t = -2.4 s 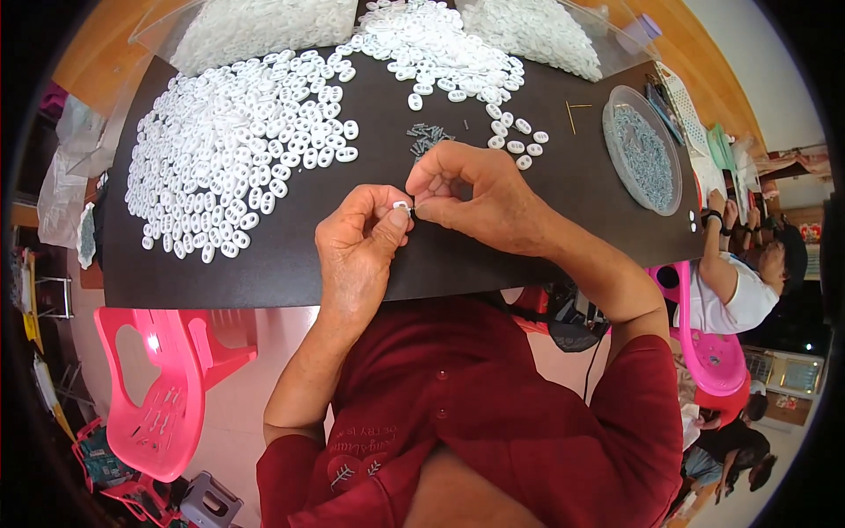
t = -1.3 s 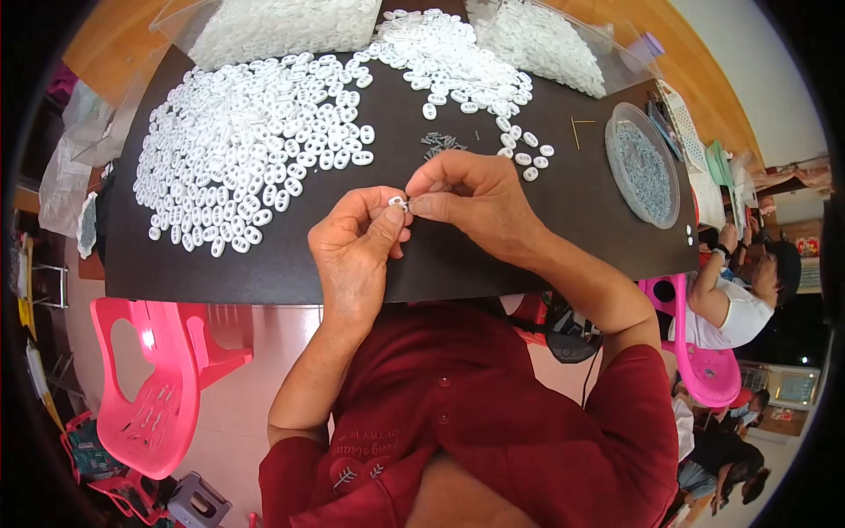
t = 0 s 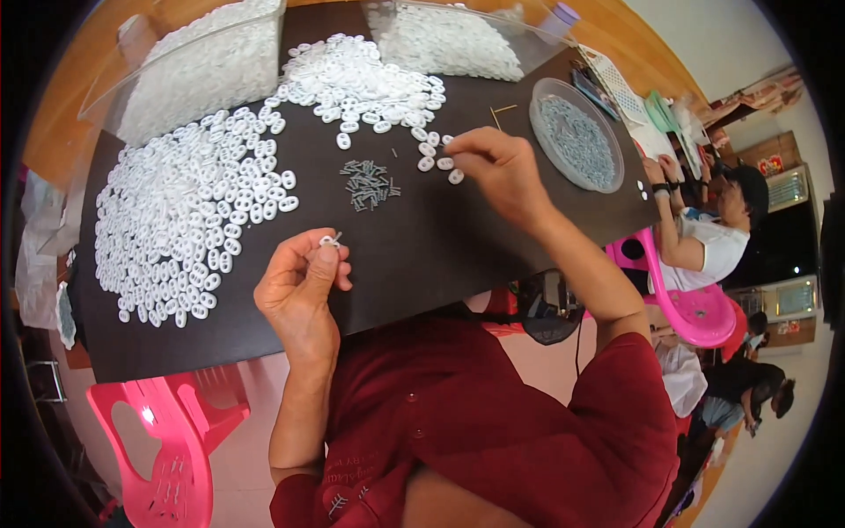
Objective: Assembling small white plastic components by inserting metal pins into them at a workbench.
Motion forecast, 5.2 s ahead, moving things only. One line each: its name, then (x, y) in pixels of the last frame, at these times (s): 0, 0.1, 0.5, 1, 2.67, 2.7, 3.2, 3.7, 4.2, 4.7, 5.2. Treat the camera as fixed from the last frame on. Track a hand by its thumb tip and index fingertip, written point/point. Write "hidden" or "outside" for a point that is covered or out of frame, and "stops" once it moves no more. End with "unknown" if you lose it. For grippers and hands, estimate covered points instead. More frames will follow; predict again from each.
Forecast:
white oval plastic piece: (327, 242) (337, 241) (351, 245) (352, 236) (338, 242) (336, 242) (342, 240) (341, 245) (338, 252) (330, 256) (329, 265)
small metal pin: (338, 236) (347, 236) (362, 240) (363, 230) hidden hidden hidden hidden hidden hidden hidden
white two-hole plastic shell: (456, 176) (456, 176) (459, 183) (416, 198) (338, 233) (337, 233) (338, 228) (337, 235) (334, 244) (327, 248) (324, 261)
left hand: (329, 242)/(330, 233) (336, 240)/(338, 234) (349, 243)/(352, 236) (353, 237)/(351, 222) (339, 241)/(331, 215) (338, 241)/(331, 215) (331, 236)/(327, 213) (330, 244)/(324, 221) (326, 251)/(322, 225) (313, 258)/(312, 237) (310, 271)/(312, 246)
right hand: (458, 158)/(452, 151) (477, 169)/(469, 159) (463, 186)/(463, 178) (423, 190)/(414, 186) (353, 229)/(344, 225) (353, 229)/(343, 225) (356, 247)/(340, 216) (353, 254)/(341, 224) (350, 255)/(339, 228) (342, 262)/(334, 228) (333, 275)/(329, 240)

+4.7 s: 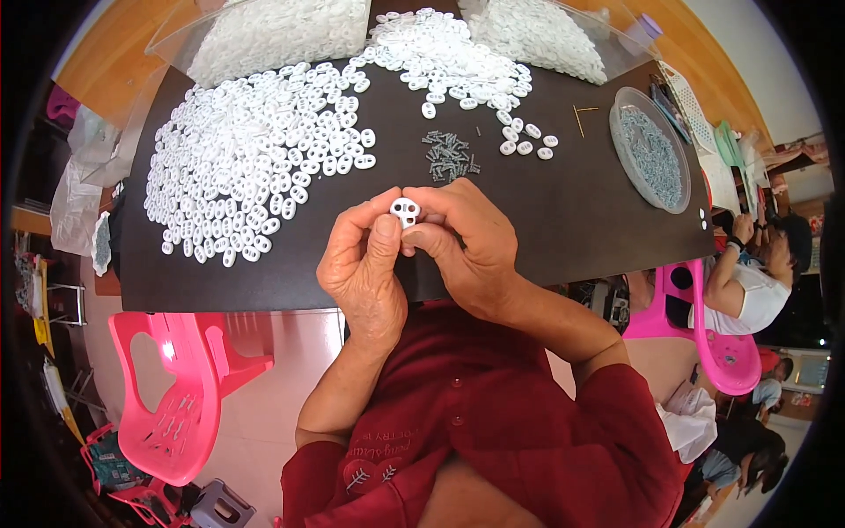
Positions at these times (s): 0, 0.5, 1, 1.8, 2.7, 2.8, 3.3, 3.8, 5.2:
white oval plastic piece: (404, 218) (404, 225) (409, 232) (502, 91) hidden hidden hidden hidden hidden
white two-hole plastic shell: (405, 207) (404, 217) (409, 226) (502, 88) hidden hidden hidden hidden hidden
left hand: (386, 216)/(388, 195) (383, 228)/(388, 204) (385, 234)/(392, 221) (394, 213)/(386, 185) unknown
right hand: (414, 227)/(413, 190) (405, 236)/(409, 200) (412, 238)/(413, 212) (512, 104)/(509, 99) (533, 137)/(531, 128) (534, 138)/(532, 125) (526, 173)/(535, 132) (523, 174)/(531, 141) (549, 116)/(549, 136)

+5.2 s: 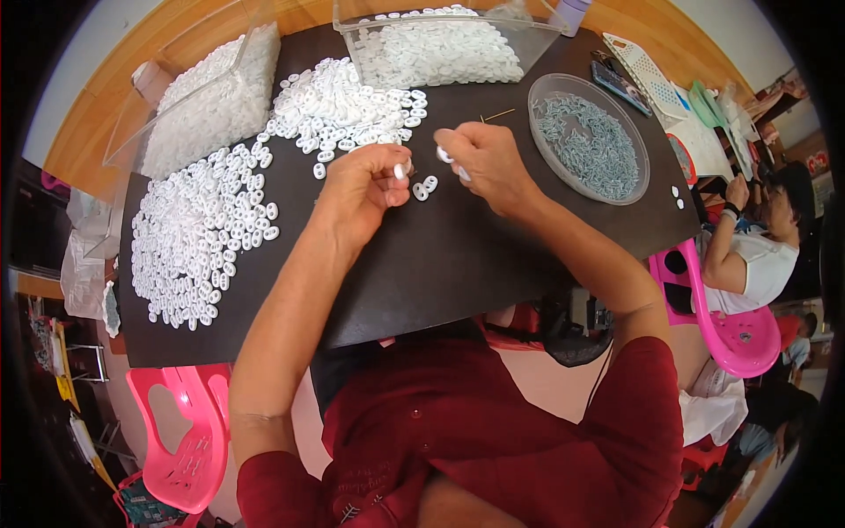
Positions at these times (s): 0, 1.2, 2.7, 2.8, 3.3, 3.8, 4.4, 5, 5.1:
handful of white oval plastic pieces: (422, 166) (362, 204) (405, 236) (407, 228) (352, 238) hidden hidden hidden hidden
left hand: (403, 159)/(407, 154) (338, 172)/(355, 182) (376, 202)/(403, 218) (367, 195)/(404, 209) (316, 201)/(335, 216) (181, 169)/(186, 185) (328, 167)/(322, 140) (293, 160)/(297, 143) (292, 160)/(296, 144)
right hand: (439, 140)/(448, 160) (432, 192)/(441, 165) (421, 193)/(428, 186) (408, 206)/(411, 198) (381, 159)/(376, 146) (372, 153)/(359, 137) (372, 156)/(358, 142) (350, 148)/(343, 140) (341, 147)/(336, 141)

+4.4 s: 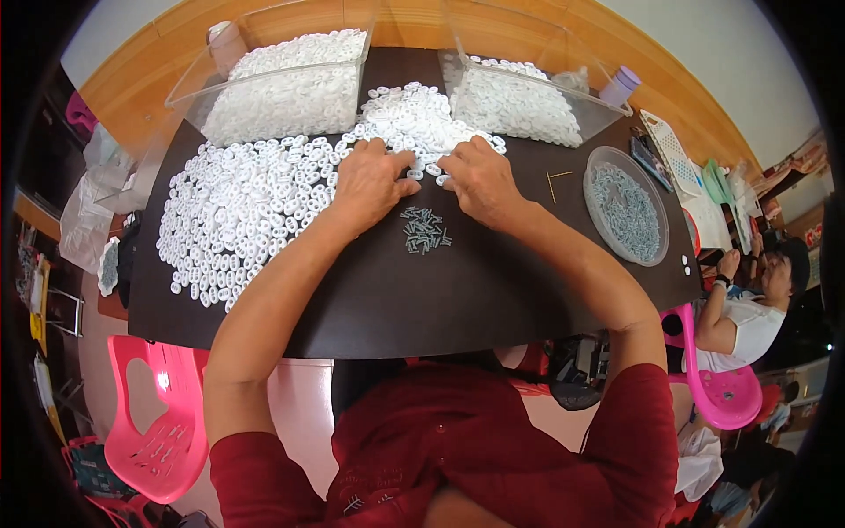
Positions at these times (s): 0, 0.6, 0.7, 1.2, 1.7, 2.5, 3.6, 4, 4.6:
white oval plastic piece: hidden hidden hidden hidden hidden (371, 179) (395, 229) (397, 261) (406, 294)
left hand: (408, 185)/(409, 158) (373, 168)/(381, 153) (372, 169)/(380, 154) (380, 174)/(384, 161) (373, 178)/(367, 168) (359, 180)/(359, 175) (386, 223)/(393, 223) (396, 260)/(398, 258) (402, 290)/(404, 293)
right hand: (450, 185)/(444, 169) (433, 173)/(429, 163) (424, 169)/(420, 162) (424, 166)/(423, 163) (393, 175)/(394, 172) (384, 173)/(385, 167) (403, 224)/(404, 211) (408, 260)/(408, 249) (501, 220)/(500, 214)

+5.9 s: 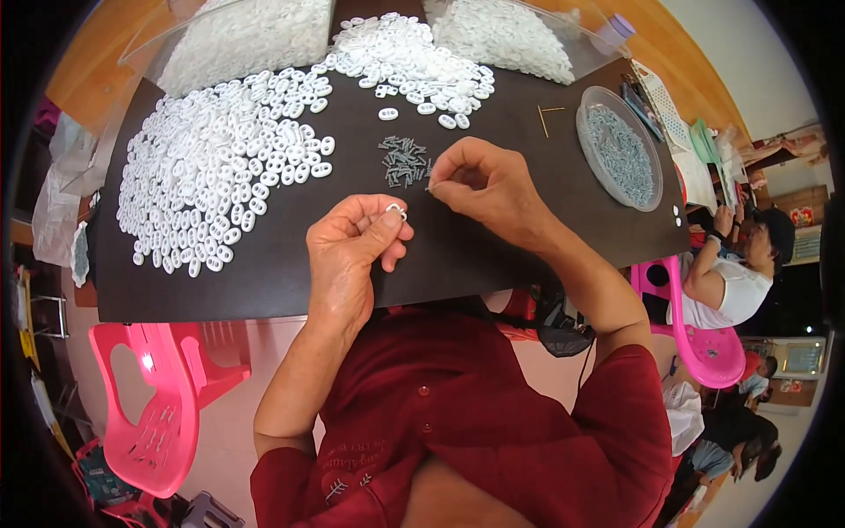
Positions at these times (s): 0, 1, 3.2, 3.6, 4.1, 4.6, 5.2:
white oval plastic piece: (396, 211) (389, 214) (361, 205) stops
small metal pin: (428, 189) (396, 209) hidden hidden hidden hidden hidden
white two-hole plastic shell: (388, 114) (388, 114) (371, 193) (366, 197) (362, 197) stops
left hand: (395, 208)/(399, 207) (395, 214)/(399, 211) (363, 205)/(368, 199) (365, 205)/(362, 189) (367, 209)/(359, 179) (366, 210)/(361, 178) (356, 206)/(354, 177)
right hand: (439, 188)/(441, 179) (403, 208)/(407, 199) (377, 189)/(371, 180) (375, 192)/(371, 190) (377, 190)/(367, 187) (375, 189)/(367, 185) (377, 218)/(370, 193)

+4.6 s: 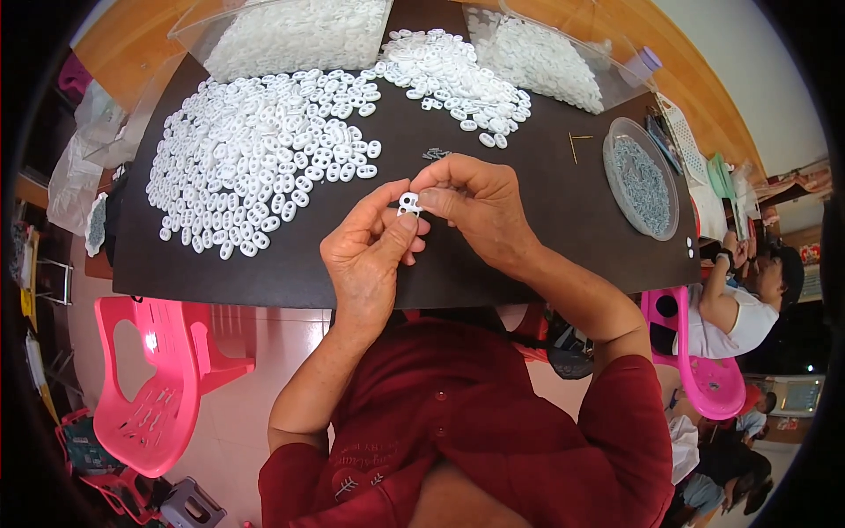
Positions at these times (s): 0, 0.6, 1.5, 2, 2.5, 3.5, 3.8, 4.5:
white oval plastic piece: (407, 211) (402, 212) (401, 221) (397, 224) (401, 238) (427, 214) (571, 20) hidden
white two-hole plastic shell: (409, 201) (403, 200) (402, 212) (397, 217) (399, 234) (432, 209) (572, 19) hidden
left hand: (409, 214)/(405, 184) (401, 209)/(400, 182) (388, 216)/(393, 195) (378, 224)/(383, 205) (380, 238)/(389, 218) (398, 224)/(407, 203) (391, 201)/(390, 184) (403, 188)/(404, 175)
right hand: (420, 195)/(413, 191) (418, 223)/(415, 199) (409, 230)/(406, 200) (405, 236)/(407, 203) (393, 255)/(405, 219) (432, 218)/(440, 203) (580, 28)/(584, 20) (446, 108)/(440, 102)

